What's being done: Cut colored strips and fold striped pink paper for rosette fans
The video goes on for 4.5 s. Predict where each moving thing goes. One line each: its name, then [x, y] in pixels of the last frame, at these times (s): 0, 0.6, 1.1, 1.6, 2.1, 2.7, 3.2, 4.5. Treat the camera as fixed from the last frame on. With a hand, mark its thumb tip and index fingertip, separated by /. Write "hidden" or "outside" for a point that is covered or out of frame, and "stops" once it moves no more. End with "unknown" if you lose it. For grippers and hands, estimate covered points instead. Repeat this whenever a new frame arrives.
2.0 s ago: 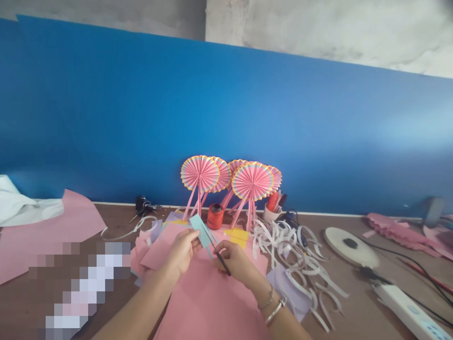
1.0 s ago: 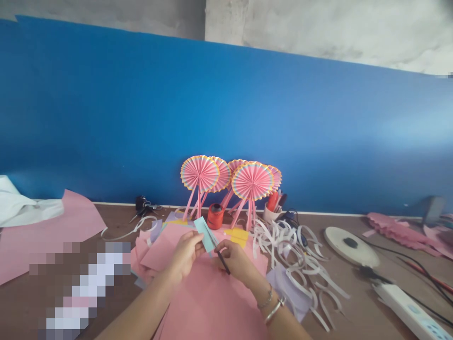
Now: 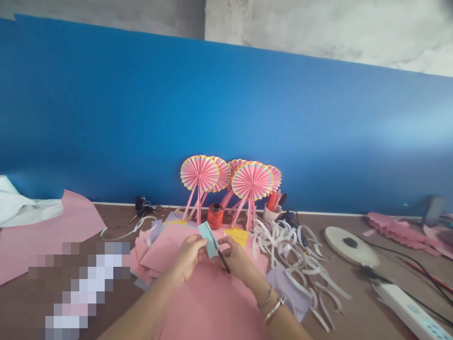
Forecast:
light blue paper piece: [208, 239] [199, 231] [194, 227] [194, 228] [195, 228] [195, 228] [200, 231] [206, 238]
left hand: [212, 240]/[210, 241] [203, 231]/[202, 233] [196, 227]/[197, 227] [196, 227]/[197, 227] [197, 227]/[196, 228] [196, 227]/[198, 227] [200, 231]/[202, 232] [211, 238]/[210, 240]
right hand: [212, 261]/[217, 246] [211, 255]/[217, 245] [208, 266]/[211, 252] [209, 264]/[211, 252] [209, 264]/[212, 253] [211, 265]/[215, 258] [211, 263]/[214, 257] [211, 260]/[216, 254]

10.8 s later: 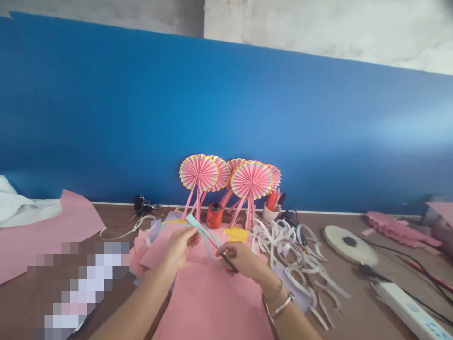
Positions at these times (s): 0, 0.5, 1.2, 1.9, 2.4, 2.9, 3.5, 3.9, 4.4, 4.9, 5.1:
light blue paper piece: [197, 226] [200, 229] [202, 231] [203, 233] [206, 235] [210, 242] [207, 236] [202, 228] [193, 225] stops
left hand: [197, 228]/[197, 228] [200, 231]/[200, 230] [203, 231]/[201, 233] [203, 230]/[201, 232] [207, 233]/[204, 236] [211, 239]/[209, 241] [210, 233]/[208, 238] [205, 228]/[204, 233] [194, 224]/[194, 225] stops
right hand: [218, 264]/[217, 259] [218, 264]/[217, 258] [218, 263]/[216, 258] [218, 264]/[216, 259] [218, 264]/[216, 259] [214, 262]/[217, 257] [218, 253]/[218, 242] [214, 254]/[215, 247] [211, 265]/[212, 262] stops

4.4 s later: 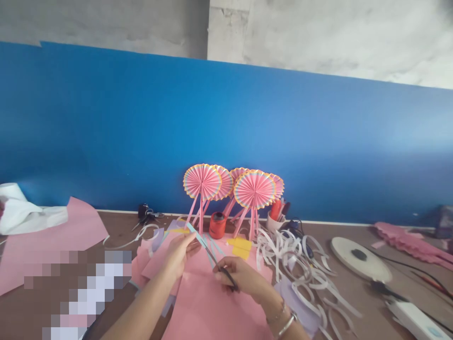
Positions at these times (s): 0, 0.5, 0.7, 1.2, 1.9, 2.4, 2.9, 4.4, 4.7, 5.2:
light blue paper piece: [196, 234] [196, 235] [196, 235] [197, 235] [198, 235] [199, 233] [199, 234] [206, 237] stops
left hand: [197, 233]/[197, 235] [198, 234]/[198, 235] [198, 233]/[198, 235] [198, 233]/[198, 234] [199, 234]/[198, 234] [202, 234]/[201, 236] [203, 234]/[202, 236] [208, 239]/[208, 242] stops

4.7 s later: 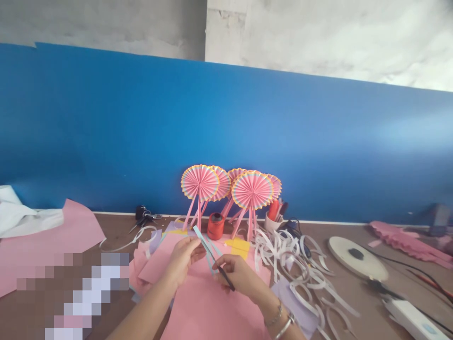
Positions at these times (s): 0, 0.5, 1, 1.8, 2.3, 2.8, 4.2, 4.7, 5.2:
black-handled scissors: [220, 268] [220, 268] [219, 268] [219, 268] [219, 267] [222, 264] [262, 247] [260, 238] [267, 242]
light blue paper piece: [202, 238] [203, 240] [204, 241] [205, 244] [208, 246] [205, 250] [209, 262] stops
folded yellow paper: [239, 247] [239, 247] [239, 247] [239, 247] [239, 247] [239, 247] [237, 246] [240, 232] [259, 249]
left hand: [203, 238]/[203, 242] [205, 240]/[204, 244] [205, 239]/[206, 242] [206, 241]/[205, 245] [209, 244]/[208, 249] [203, 243]/[203, 249] [232, 238]/[230, 239] [230, 229]/[229, 232] [241, 226]/[248, 227]
right hand: [214, 278]/[214, 271] [214, 278]/[214, 271] [213, 277]/[214, 270] [214, 279]/[214, 271] [214, 276]/[214, 271] [214, 271]/[216, 269] [248, 239]/[250, 235] [252, 230]/[250, 232] [258, 242]/[257, 233]

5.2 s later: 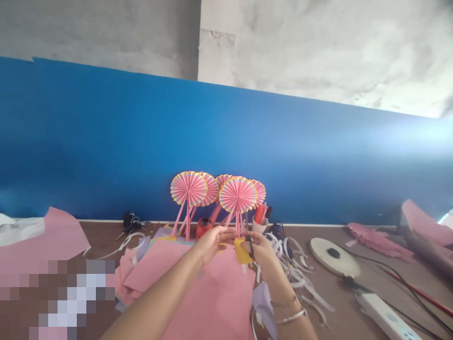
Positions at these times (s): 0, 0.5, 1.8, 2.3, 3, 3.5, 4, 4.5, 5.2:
black-handled scissors: [250, 244] [270, 243] [204, 263] [204, 264] [204, 264] [204, 263] [204, 264] [205, 264] [207, 261]
folded yellow paper: [243, 250] [263, 255] [186, 233] [186, 233] [185, 233] [185, 233] [185, 233] [185, 233] [192, 239]
right hand: [242, 244]/[242, 235] [268, 246]/[265, 238] [192, 268]/[199, 265] [192, 267]/[198, 265] [192, 267]/[198, 265] [191, 267]/[198, 265] [192, 267]/[199, 265] [191, 269]/[200, 267] [194, 264]/[202, 262]

